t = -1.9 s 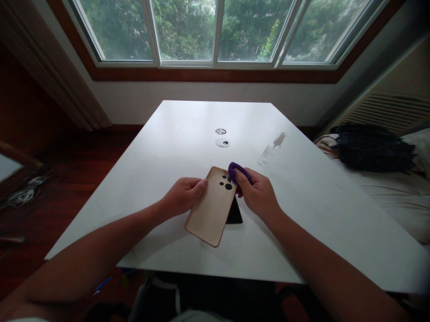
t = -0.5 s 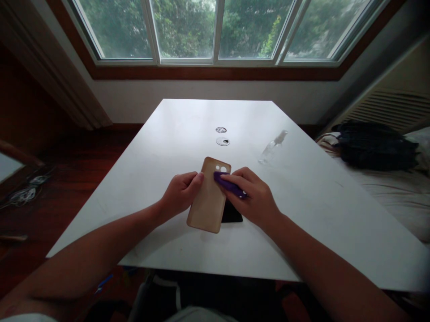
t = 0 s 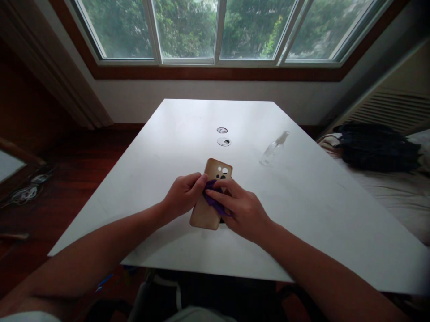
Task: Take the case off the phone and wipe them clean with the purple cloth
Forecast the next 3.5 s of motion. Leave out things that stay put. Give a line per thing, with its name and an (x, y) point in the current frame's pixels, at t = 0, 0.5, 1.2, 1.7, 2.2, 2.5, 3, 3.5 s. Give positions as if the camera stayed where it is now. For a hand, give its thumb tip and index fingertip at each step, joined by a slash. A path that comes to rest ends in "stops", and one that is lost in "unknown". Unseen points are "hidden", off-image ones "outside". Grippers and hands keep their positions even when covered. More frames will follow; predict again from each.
beige phone case: (211, 194) (209, 186) (208, 177) (217, 182) (212, 177) (215, 180) (214, 179) (207, 174)
purple cloth: (214, 198) (228, 188) (207, 206) (217, 214) (209, 211) (214, 212) (207, 217) (227, 186)
left hand: (206, 177)/(200, 192) (202, 172)/(190, 187) (195, 178)/(186, 190) (207, 186)/(194, 193) (202, 183)/(191, 191) (204, 187)/(194, 194) (204, 184)/(191, 194) (201, 173)/(191, 183)
right hand: (219, 206)/(204, 195) (226, 189)/(225, 181) (212, 211)/(200, 199) (215, 215)/(206, 211) (211, 211)/(197, 200) (212, 215)/(200, 210) (207, 216)/(195, 205) (226, 191)/(227, 183)

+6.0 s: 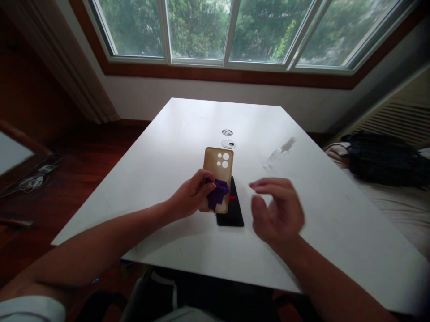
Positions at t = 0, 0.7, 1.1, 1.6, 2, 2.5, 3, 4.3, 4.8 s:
beige phone case: (216, 179) (235, 176) (225, 178) (216, 207) (219, 194) (216, 198) (217, 196) (234, 192) (227, 193)
purple cloth: (217, 194) (213, 185) (210, 185) (211, 197) (211, 191) (211, 185) (216, 185) (215, 185) (205, 177)
left hand: (213, 184)/(211, 183) (210, 176)/(207, 176) (212, 178)/(210, 175) (214, 187)/(214, 186) (211, 182)/(208, 181) (208, 175)/(208, 169) (215, 190)/(221, 180) (215, 186)/(210, 193) (207, 167)/(205, 180)
right hand: (246, 191)/(249, 184) (240, 179)/(239, 181) (231, 185)/(229, 176) (222, 202)/(213, 190) (222, 199)/(222, 192) (222, 201)/(224, 196) (224, 197)/(225, 198) (249, 178)/(248, 183) (243, 181)/(241, 184)

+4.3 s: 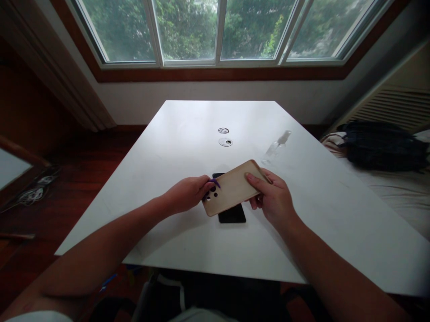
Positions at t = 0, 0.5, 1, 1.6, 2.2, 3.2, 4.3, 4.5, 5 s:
beige phone case: (232, 188) (225, 190) (226, 188) (222, 195) (221, 196) (219, 199) (222, 201) (220, 193) (211, 186)
purple cloth: (213, 183) (203, 176) (199, 173) (212, 196) (211, 194) (213, 194) (214, 198) (212, 190) (204, 178)
left hand: (213, 184)/(209, 191) (203, 166)/(203, 179) (201, 168)/(209, 169) (214, 180)/(222, 174) (214, 186)/(212, 193) (216, 184)/(209, 193) (217, 188)/(211, 196) (212, 179)/(208, 189) (202, 168)/(200, 176)
right hand: (246, 173)/(246, 178) (240, 176)/(239, 180) (241, 175)/(240, 179) (234, 180)/(231, 184) (230, 182)/(228, 184) (229, 185)/(231, 187) (232, 182)/(234, 187) (225, 189)/(223, 187) (219, 197)/(224, 171)

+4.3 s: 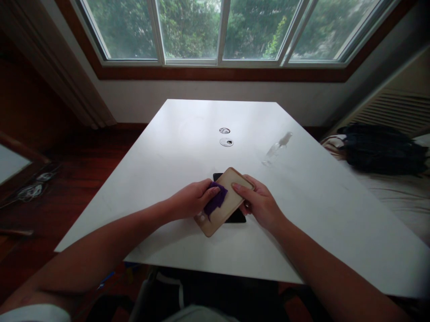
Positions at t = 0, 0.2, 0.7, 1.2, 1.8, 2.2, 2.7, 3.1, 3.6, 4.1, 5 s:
beige phone case: (223, 201) (222, 193) (213, 185) (226, 185) (229, 207) (227, 191) (231, 191) (229, 195) (226, 210) (227, 183) (220, 202)
purple cloth: (215, 198) (213, 190) (206, 178) (205, 175) (204, 190) (207, 170) (207, 181) (205, 186) (206, 203) (207, 187) (208, 180)
left hand: (219, 188)/(212, 196) (214, 179)/(210, 189) (204, 168)/(202, 176) (202, 165)/(201, 173) (208, 174)/(209, 182) (208, 174)/(201, 161) (211, 176)/(211, 174) (208, 180)/(211, 179) (213, 199)/(224, 190) (209, 179)/(216, 175) (208, 173)/(209, 163)
right hand: (234, 183)/(235, 187) (227, 189)/(225, 187) (220, 197)/(225, 171) (238, 183)/(234, 170) (234, 194)/(223, 185) (235, 183)/(230, 175) (239, 177)/(242, 176) (237, 183)/(240, 185) (229, 192)/(230, 190) (229, 181)/(229, 201) (225, 189)/(221, 189)

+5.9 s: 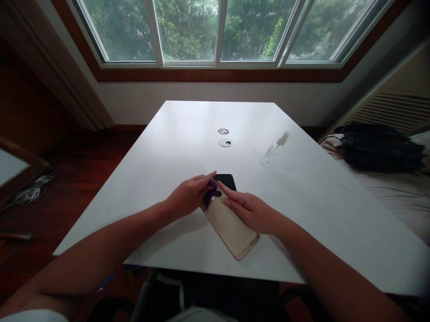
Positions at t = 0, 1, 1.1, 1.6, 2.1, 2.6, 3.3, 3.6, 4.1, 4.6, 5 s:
beige phone case: (230, 222) (233, 199) (234, 196) (237, 190) (234, 199) (231, 209) (231, 208) (230, 210) (230, 205) stops
purple cloth: (211, 193) (207, 173) (208, 172) (211, 176) (201, 176) (209, 181) (208, 186) (207, 186) (205, 182) (210, 178) (210, 178)
left hand: (210, 186)/(219, 173) (204, 167)/(205, 157) (204, 166)/(205, 156) (209, 169)/(215, 166) (198, 164)/(213, 166) (216, 182)/(216, 170) (215, 177)/(218, 175) (217, 185)/(220, 178) (213, 186)/(212, 167) (212, 183)/(220, 174) (208, 180)/(214, 181)
right hand: (225, 201)/(216, 182) (237, 183)/(229, 178) (240, 181)/(234, 179) (247, 180)/(245, 178) (239, 184)/(233, 179) (230, 194)/(222, 185) (231, 194)/(222, 182) (230, 196)/(222, 181) (231, 189)/(226, 178) stops

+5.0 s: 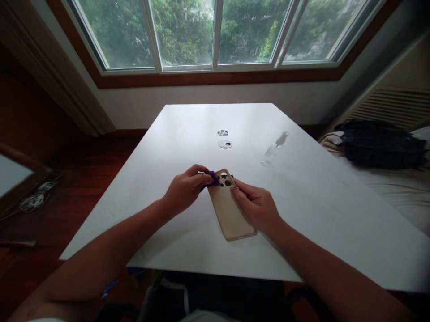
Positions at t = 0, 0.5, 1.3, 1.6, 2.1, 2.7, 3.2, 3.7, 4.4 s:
beige phone case: (232, 206) (230, 204) (233, 196) (231, 195) (231, 196) (228, 199) (228, 197) (223, 203) (223, 197)
purple cloth: (211, 179) (210, 180) (199, 180) (202, 185) (205, 185) (205, 180) (199, 190) (209, 195) (218, 189)
left hand: (209, 181)/(214, 182) (209, 178)/(214, 180) (197, 164)/(198, 166) (202, 171)/(206, 172) (211, 178)/(209, 171) (207, 175)/(207, 167) (203, 178)/(203, 157) (207, 171)/(210, 163) (214, 187)/(214, 181)
right hand: (233, 190)/(226, 179) (232, 191)/(226, 178) (239, 181)/(236, 174) (238, 183)/(236, 177) (236, 181)/(237, 182) (233, 185)/(238, 183) (232, 185)/(240, 185) (227, 189)/(231, 187) (228, 185)/(232, 184)

